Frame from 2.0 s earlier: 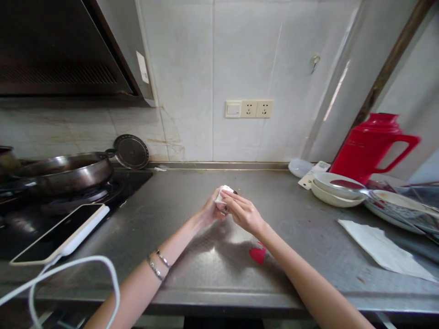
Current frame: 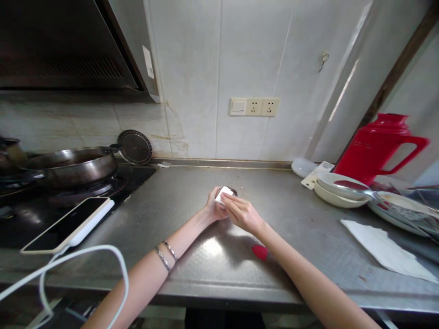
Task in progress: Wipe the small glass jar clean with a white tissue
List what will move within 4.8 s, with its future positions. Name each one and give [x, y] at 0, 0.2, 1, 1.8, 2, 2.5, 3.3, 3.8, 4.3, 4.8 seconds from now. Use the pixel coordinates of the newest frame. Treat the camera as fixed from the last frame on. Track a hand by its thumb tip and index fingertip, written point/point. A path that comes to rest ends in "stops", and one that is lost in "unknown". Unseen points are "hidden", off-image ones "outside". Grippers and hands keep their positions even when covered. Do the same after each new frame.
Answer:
small glass jar: [226, 199] [227, 199] [223, 195] [220, 193] [220, 193] [222, 194] [234, 197] [237, 198] stops
small folded white tissue: [223, 195] [222, 196] [222, 197] [222, 196] [220, 198] [226, 191] [247, 189] [250, 195] [251, 188] hidden
right hand: [228, 208]/[218, 204] [229, 203]/[221, 198] [228, 206]/[217, 202] [226, 205]/[216, 200] [226, 204]/[217, 200] [229, 201]/[221, 194] [250, 184]/[245, 183] [246, 187]/[239, 185] [242, 186]/[235, 180] [244, 183]/[232, 182]

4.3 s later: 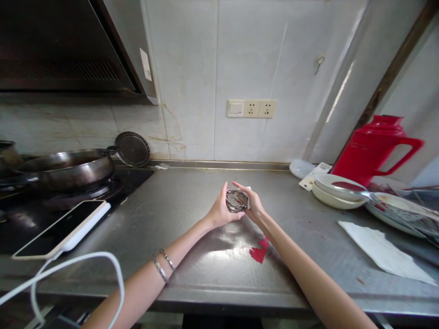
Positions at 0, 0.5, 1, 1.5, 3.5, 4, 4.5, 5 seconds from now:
small glass jar: [237, 201] [237, 201] [233, 198] [239, 199] [225, 192] [231, 196] stops
small folded white tissue: [248, 190] hidden hidden hidden hidden [239, 196] hidden hidden
left hand: [244, 215]/[227, 182] [243, 216]/[232, 185] [242, 208]/[223, 185] [242, 207]/[228, 185] [234, 200]/[220, 185] [238, 205]/[233, 191] [237, 204]/[226, 189] [240, 206]/[233, 188]

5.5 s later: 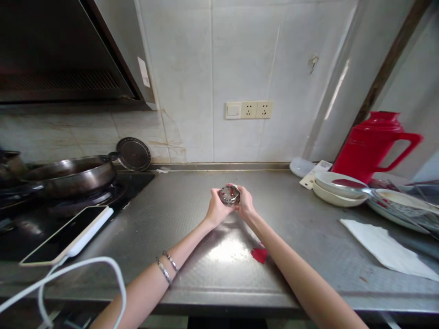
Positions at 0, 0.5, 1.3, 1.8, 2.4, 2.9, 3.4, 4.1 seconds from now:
left hand: [239, 208]/[222, 192] [241, 213]/[226, 186] [239, 208]/[230, 192] [240, 211]/[234, 188] [240, 210]/[232, 191] [235, 204]/[220, 187] [239, 207]/[230, 191] [236, 203]/[225, 190]

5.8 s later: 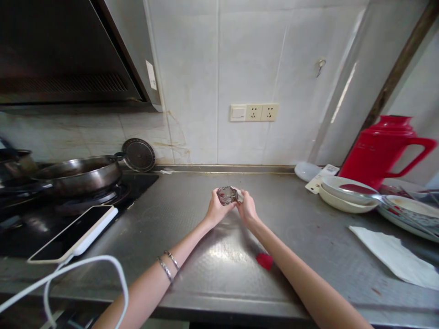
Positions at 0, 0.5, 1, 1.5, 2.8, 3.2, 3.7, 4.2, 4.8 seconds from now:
small glass jar: [227, 196] [234, 198] [237, 201] [234, 197] [235, 201] [230, 195] [223, 193] [218, 189] [222, 191]
small folded white tissue: [239, 195] [246, 193] hidden hidden hidden hidden hidden [236, 196] [223, 206]
left hand: [236, 204]/[222, 190] [242, 210]/[230, 190] [244, 213]/[235, 192] [243, 208]/[229, 190] [244, 212]/[236, 194] [240, 205]/[229, 193] [231, 200]/[221, 192] [227, 195]/[216, 185] [228, 200]/[221, 184]
right hand: [241, 192]/[234, 189] [246, 186]/[238, 187] [241, 186]/[231, 189] [239, 190]/[233, 188] [242, 189]/[233, 192] [241, 188]/[231, 190] [232, 193]/[229, 190] [238, 194]/[235, 194] [234, 195]/[233, 180]

